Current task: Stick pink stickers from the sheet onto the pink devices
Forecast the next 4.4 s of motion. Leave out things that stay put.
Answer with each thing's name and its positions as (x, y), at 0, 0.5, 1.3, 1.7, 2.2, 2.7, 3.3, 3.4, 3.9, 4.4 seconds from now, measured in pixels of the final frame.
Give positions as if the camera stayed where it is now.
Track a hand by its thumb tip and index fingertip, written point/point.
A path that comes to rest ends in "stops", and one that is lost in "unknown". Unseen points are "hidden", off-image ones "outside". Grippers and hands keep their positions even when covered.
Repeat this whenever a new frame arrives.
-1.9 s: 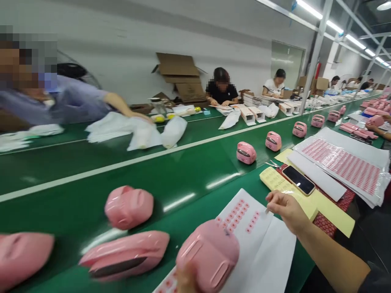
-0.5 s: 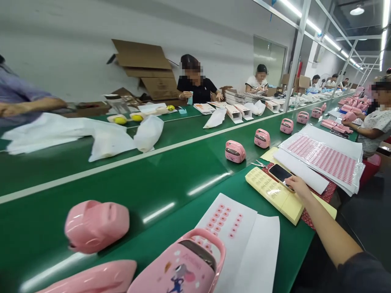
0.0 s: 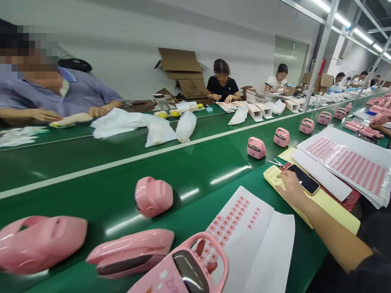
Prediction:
pink device with handle: hidden hidden (172, 288) (175, 289) (185, 286) (200, 284) outside outside outside outside
right hand: (276, 189)/(273, 184) (222, 220)/(221, 224) (200, 257)/(200, 270) (200, 265)/(191, 268) (191, 288)/(194, 259) (213, 226)/(216, 234) (219, 230)/(212, 232) (220, 235)/(217, 238) outside/(202, 292) outside

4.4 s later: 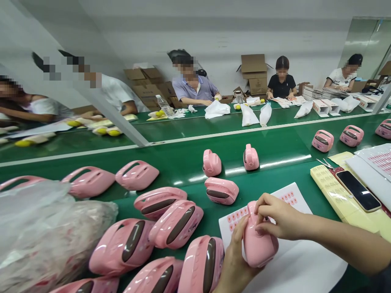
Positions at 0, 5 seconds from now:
right hand: (257, 229)/(259, 232) (347, 186)/(350, 190)

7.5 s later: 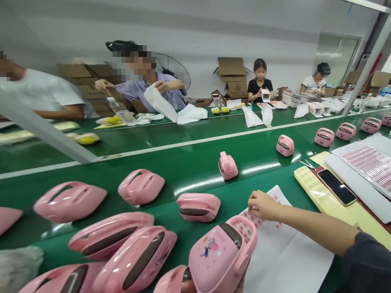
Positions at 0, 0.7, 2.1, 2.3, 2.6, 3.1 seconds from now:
pink device with handle: (220, 256) (226, 237) (206, 259) (235, 263) (247, 259) (247, 259)
left hand: (196, 266)/(208, 238) (202, 247)/(226, 215) (187, 282)/(182, 250) (245, 288)/(208, 245) (254, 275)/(228, 239) (254, 275)/(227, 239)
right hand: (251, 209)/(249, 212) (238, 225)/(248, 229) (243, 219)/(242, 217) (245, 207)/(246, 209) (240, 255)/(245, 245) (240, 249)/(244, 250)

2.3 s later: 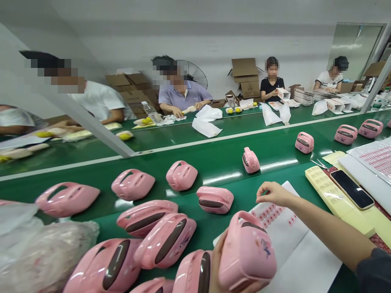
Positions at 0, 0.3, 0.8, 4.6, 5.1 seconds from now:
pink device with handle: (246, 252) (256, 250) (257, 250) hidden hidden
left hand: (255, 276)/(222, 233) (264, 266)/(240, 230) (263, 266)/(239, 230) unknown
right hand: (255, 202)/(256, 203) (250, 245)/(255, 237) (251, 240)/(254, 241) (338, 189)/(338, 192) (337, 193)/(338, 195)

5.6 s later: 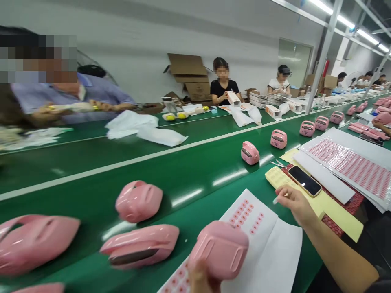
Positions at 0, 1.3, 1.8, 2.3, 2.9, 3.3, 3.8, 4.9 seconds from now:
pink device with handle: (219, 250) (194, 271) outside outside outside outside outside outside
left hand: (203, 253)/(204, 234) outside/(175, 259) unknown
right hand: (275, 199)/(278, 202) (285, 191)/(285, 195) (258, 207)/(254, 201) (206, 258)/(206, 259) (171, 280)/(182, 279) (164, 286)/(173, 292) (158, 291)/outside (179, 267)/(179, 269)

